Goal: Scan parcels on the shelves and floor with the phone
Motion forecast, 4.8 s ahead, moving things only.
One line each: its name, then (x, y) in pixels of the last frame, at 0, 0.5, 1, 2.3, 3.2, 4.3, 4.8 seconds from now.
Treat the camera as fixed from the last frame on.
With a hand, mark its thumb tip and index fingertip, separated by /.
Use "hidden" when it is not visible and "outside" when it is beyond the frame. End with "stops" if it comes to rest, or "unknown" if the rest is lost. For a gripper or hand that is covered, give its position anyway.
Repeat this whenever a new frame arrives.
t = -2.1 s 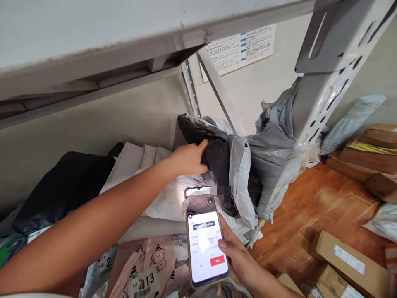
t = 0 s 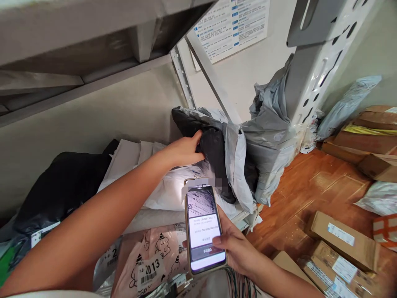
smartphone: (204, 226) (203, 230) (204, 237) (226, 239) (271, 238) (213, 190) (213, 190)
black plastic mailer: (211, 151) (211, 153) (211, 152) (210, 154) (175, 175) stops
light gray plastic mailer: (233, 160) (233, 160) (233, 160) (233, 160) (217, 153) (219, 143) (219, 144)
left hand: (204, 155)/(204, 142) (205, 156)/(205, 143) (205, 157)/(205, 143) (213, 153)/(225, 138) (211, 160)/(212, 160) (204, 146)/(214, 149) unknown
right hand: (211, 242)/(203, 205) (209, 249)/(202, 209) (214, 273)/(202, 216) (248, 256)/(217, 224) (330, 289)/(251, 209) (228, 185)/(212, 175) (228, 186)/(214, 174)

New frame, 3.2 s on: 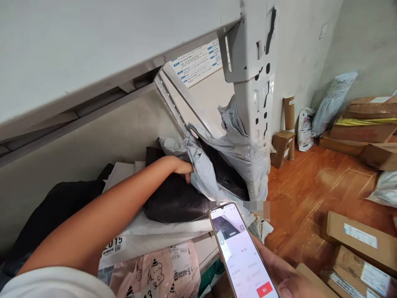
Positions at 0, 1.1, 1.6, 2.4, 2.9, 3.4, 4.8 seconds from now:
smartphone: (243, 255) (196, 208) (196, 208) (196, 213) (193, 229) (196, 222) (226, 263)
light gray plastic mailer: (200, 170) (201, 159) (201, 160) (201, 162) (203, 162) (203, 161) (202, 168)
left hand: (195, 177)/(197, 176) (187, 164)/(198, 165) unknown
right hand: outside/(228, 225) (207, 202)/(198, 192) (206, 203)/(199, 190) (204, 234)/(198, 196) (203, 254)/(189, 213) (209, 249)/(192, 211) outside/(214, 237)

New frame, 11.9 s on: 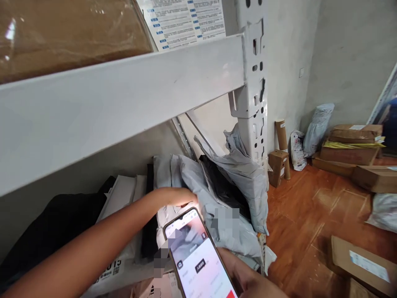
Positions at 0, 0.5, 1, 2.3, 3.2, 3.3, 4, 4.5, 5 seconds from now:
smartphone: (198, 258) (194, 250) (213, 222) (215, 225) (246, 278) (252, 289) (238, 235) (221, 225) (222, 225)
light gray plastic mailer: (214, 207) (226, 192) (224, 184) (225, 183) (197, 198) (196, 202) (195, 201) (190, 202) (191, 202)
left hand: (197, 213)/(194, 219) (213, 182)/(217, 186) (207, 184)/(212, 175) (206, 192)/(212, 176) (177, 208)/(185, 216) (179, 207)/(187, 216) (205, 195)/(214, 175) (217, 197)/(215, 173) (218, 195)/(215, 174)
right hand: outside/(194, 258) (219, 297)/(189, 232) (219, 232)/(210, 214) (225, 251)/(210, 220) unknown

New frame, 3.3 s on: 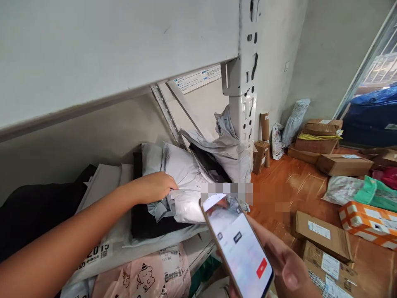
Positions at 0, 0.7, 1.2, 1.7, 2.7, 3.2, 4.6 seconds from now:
smartphone: (236, 247) (225, 208) (210, 201) (211, 200) (213, 205) (211, 210) (227, 212)
left hand: (168, 188)/(177, 196) (195, 179)/(203, 159) (206, 179)/(205, 157) (207, 177)/(205, 158) (207, 180)/(204, 158) (204, 181)/(204, 159) (199, 196)/(195, 202)
right hand: (289, 284)/(221, 215) (243, 206)/(221, 189) (222, 197)/(208, 183) (222, 198)/(208, 183) (225, 229)/(211, 189) (220, 232)/(208, 193) (251, 213)/(221, 194)

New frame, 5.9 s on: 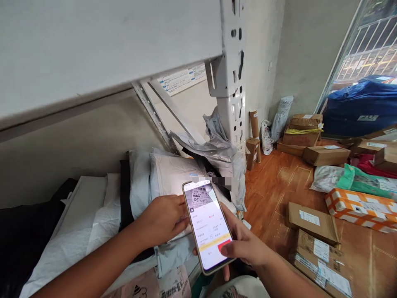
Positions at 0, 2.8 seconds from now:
smartphone: (209, 225) (205, 190)
light gray plastic mailer: (172, 197) (164, 188)
black plastic mailer: (208, 170) (179, 166)
left hand: (188, 219)/(191, 219) (195, 202)/(203, 204)
right hand: (220, 257)/(207, 199) (216, 197)/(203, 174)

